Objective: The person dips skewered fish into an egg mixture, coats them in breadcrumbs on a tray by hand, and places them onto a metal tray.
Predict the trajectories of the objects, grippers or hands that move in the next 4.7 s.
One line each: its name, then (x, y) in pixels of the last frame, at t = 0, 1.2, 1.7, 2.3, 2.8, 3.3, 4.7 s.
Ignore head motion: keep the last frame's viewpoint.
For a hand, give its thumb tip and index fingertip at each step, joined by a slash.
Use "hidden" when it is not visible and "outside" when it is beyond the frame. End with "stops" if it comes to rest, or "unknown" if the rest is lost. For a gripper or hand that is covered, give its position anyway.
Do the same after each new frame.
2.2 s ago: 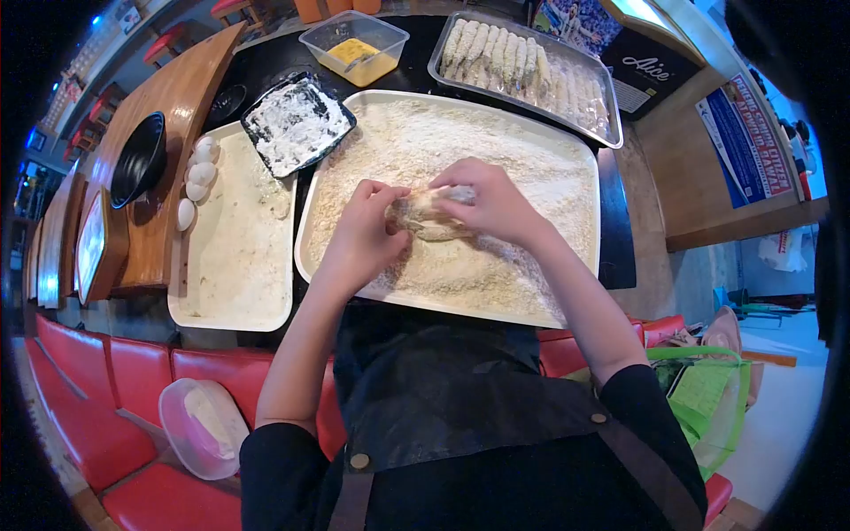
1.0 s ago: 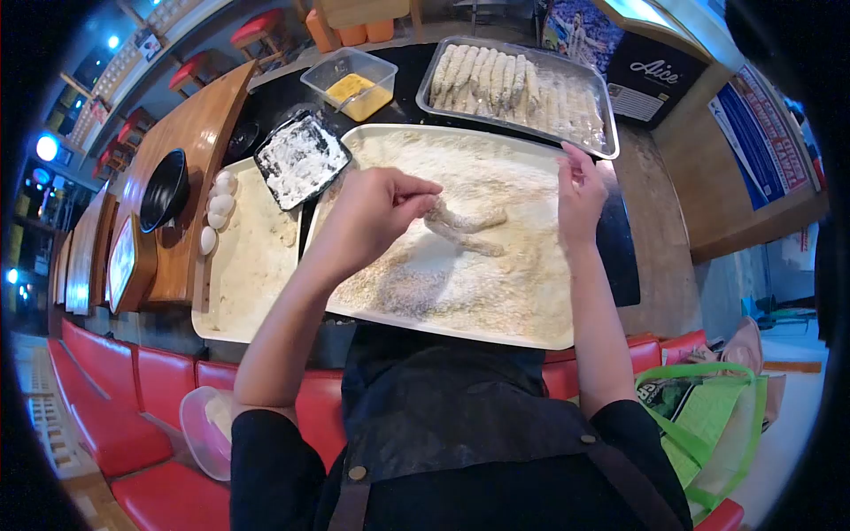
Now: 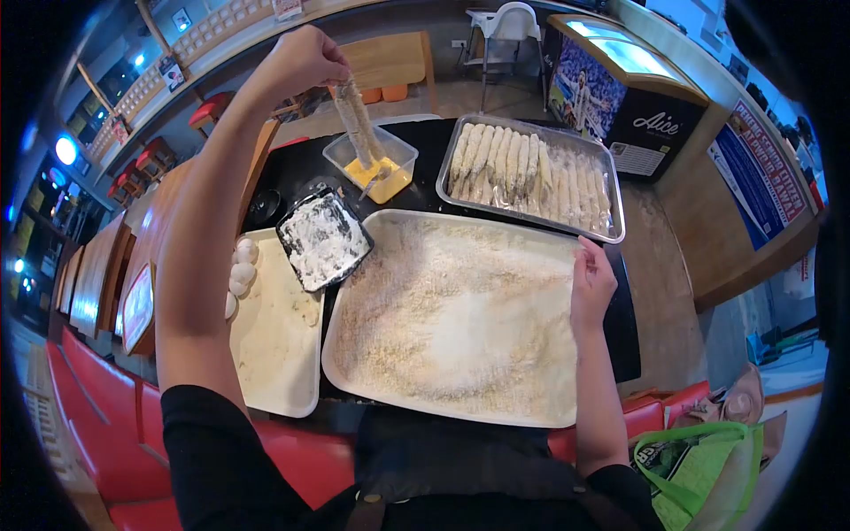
long breaded shrimp: (359, 122) (380, 172) (375, 167) (369, 161) (370, 151) (358, 172) (368, 161)
long breaded shrimp: (351, 126) (376, 175) (370, 170) (363, 165) (363, 155) (355, 176) (364, 164)
left hand: (344, 72)/(341, 70) (374, 177)/(375, 171) (392, 169)/(387, 168) (358, 139)/(357, 138) (345, 113)/(345, 113) (345, 144)/(343, 144) (367, 146)/(369, 140)

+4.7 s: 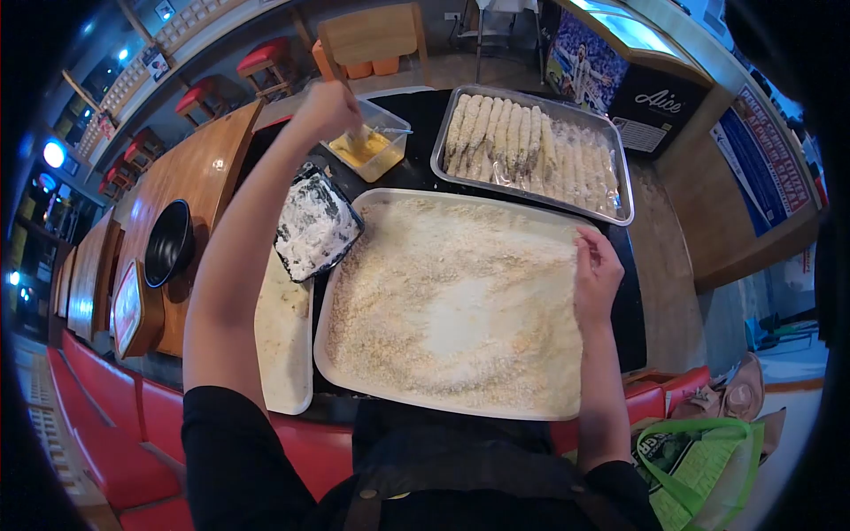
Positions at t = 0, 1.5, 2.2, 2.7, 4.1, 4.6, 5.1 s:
long breaded shrimp: (356, 138) (347, 116) (367, 136) (367, 139) (498, 273) (485, 302) (485, 302)
long breaded shrimp: (351, 141) (338, 115) (362, 142) (362, 144) (478, 267) (393, 179) (360, 147)
left hand: (353, 122)/(356, 115) (327, 80)/(329, 72) (360, 118)/(366, 110) (352, 126)/(358, 117) (472, 225)/(469, 215) (359, 124)/(349, 119) (356, 149)/(341, 133)
right hand: (582, 242)/(578, 230) (430, 341)/(439, 286) (486, 299)/(504, 254) (484, 300)/(504, 255) (597, 248)/(599, 222) stops

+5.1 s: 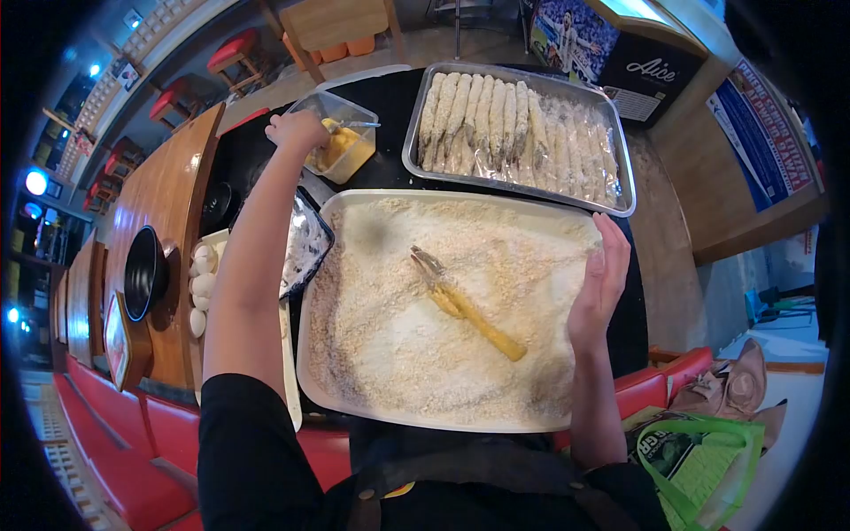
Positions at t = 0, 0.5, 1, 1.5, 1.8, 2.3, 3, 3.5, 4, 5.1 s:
long breaded shrimp: (327, 143) (305, 120) (290, 98) (304, 148) (485, 360) (475, 352) (476, 347) (462, 332) (463, 342) (466, 371)
left hand: (322, 145)/(305, 129) (302, 106)/(285, 109) (286, 85)/(271, 84) (299, 135)/(285, 120) (482, 366)/(462, 350) (460, 347)/(447, 336) (434, 318)/(452, 307) (429, 313)/(441, 303) (437, 319)/(449, 311) (441, 246)/(452, 218)
right hand: (598, 250)/(596, 218) (596, 253)/(595, 220) (587, 254)/(588, 222) (581, 254)/(584, 224) (582, 254)/(587, 226) (579, 258)/(585, 228) (551, 266)/(562, 245) (468, 337)/(472, 329) (468, 341)/(476, 331) (556, 288)/(573, 254)

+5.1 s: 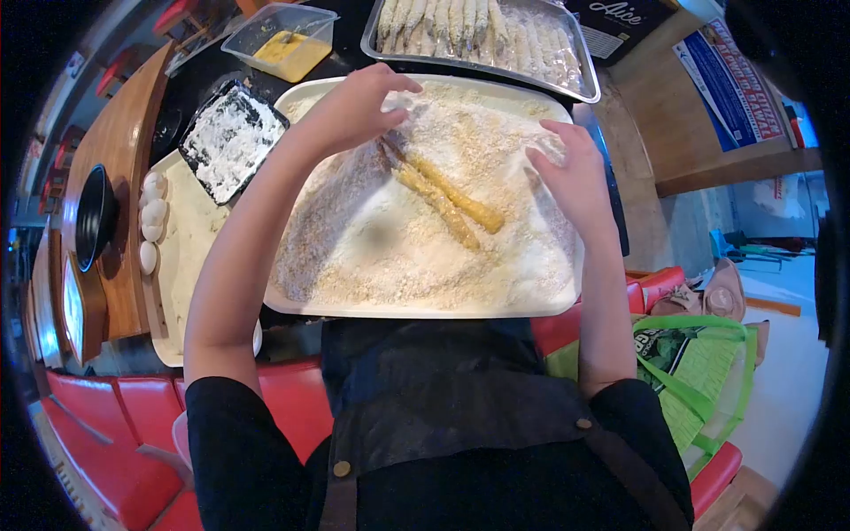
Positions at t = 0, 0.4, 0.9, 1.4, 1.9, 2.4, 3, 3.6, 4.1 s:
long breaded shrimp: (449, 189) (449, 189) (449, 189) (441, 195) (452, 159) (424, 158) stops
long breaded shrimp: (437, 203) (437, 203) (437, 203) (436, 211) (448, 170) (428, 170) (428, 170) (430, 176) (421, 194)
left hand: (404, 116)/(414, 90) (450, 156)/(455, 96) (456, 180)/(465, 159) (395, 190)/(432, 160) (403, 166)/(415, 133) (350, 228)/(321, 175) (407, 239)/(415, 214) (398, 186)/(399, 153) (390, 214)/(397, 183)
right hand: (529, 155)/(543, 123) (474, 154)/(481, 104) (486, 195)/(483, 165) (464, 241)/(475, 191) (482, 186)/(481, 149) (486, 277)/(504, 217) (457, 238)/(448, 217) (465, 193)/(471, 182) (461, 212)/(456, 194)

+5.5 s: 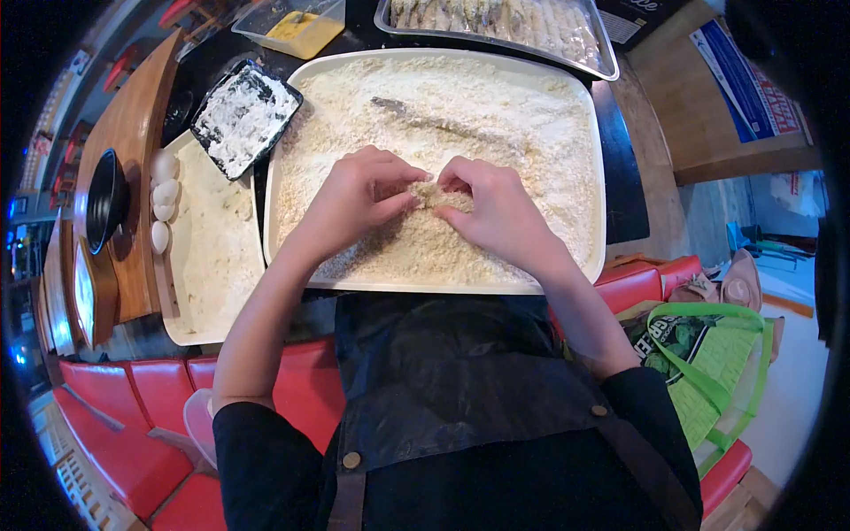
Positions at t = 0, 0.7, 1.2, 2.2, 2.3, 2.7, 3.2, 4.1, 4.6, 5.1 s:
long breaded shrimp: (430, 196) (436, 197) (431, 196) (427, 180) (432, 184) (432, 186) (420, 187) (420, 191) (445, 191) (463, 194)
left hand: (407, 200)/(422, 176) (412, 202)/(428, 179) (408, 211)/(419, 180) (400, 195)/(413, 163) (406, 198)/(416, 171) (409, 189)/(414, 166) (402, 190)/(410, 167) (386, 197)/(399, 163) (425, 197)/(432, 172) (448, 201)/(457, 180)
right hand: (439, 210)/(446, 192) (456, 210)/(458, 186) (448, 211)/(446, 183) (459, 192)/(454, 168) (457, 195)/(454, 175) (445, 202)/(447, 174) (436, 200)/(439, 177) (449, 196)/(444, 171) (475, 203)/(467, 178) (500, 208)/(502, 189)

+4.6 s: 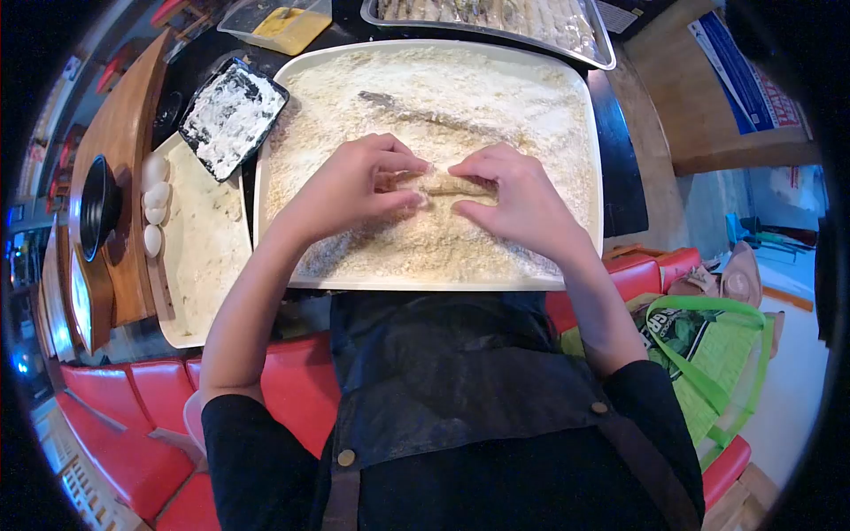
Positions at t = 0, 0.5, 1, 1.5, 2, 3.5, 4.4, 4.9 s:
long breaded shrimp: (433, 118) (433, 118) (433, 118) (445, 117) (434, 90) stops
long breaded shrimp: (436, 186) (454, 188) (436, 185) (418, 186) (418, 186) (432, 168) (430, 192) (409, 201)
left hand: (415, 193)/(422, 166) (439, 197)/(448, 175) (405, 194)/(415, 177) (398, 130)/(408, 100) (358, 120)/(361, 100) (407, 171)/(424, 149) (416, 200)/(419, 179) (380, 216)/(384, 193)
right hand: (467, 197)/(458, 172) (493, 203)/(495, 183) (462, 196)/(463, 175) (492, 140)/(496, 111) (514, 120)/(526, 98) (457, 175)/(450, 165) (440, 202)/(444, 186) (437, 208)/(429, 188)

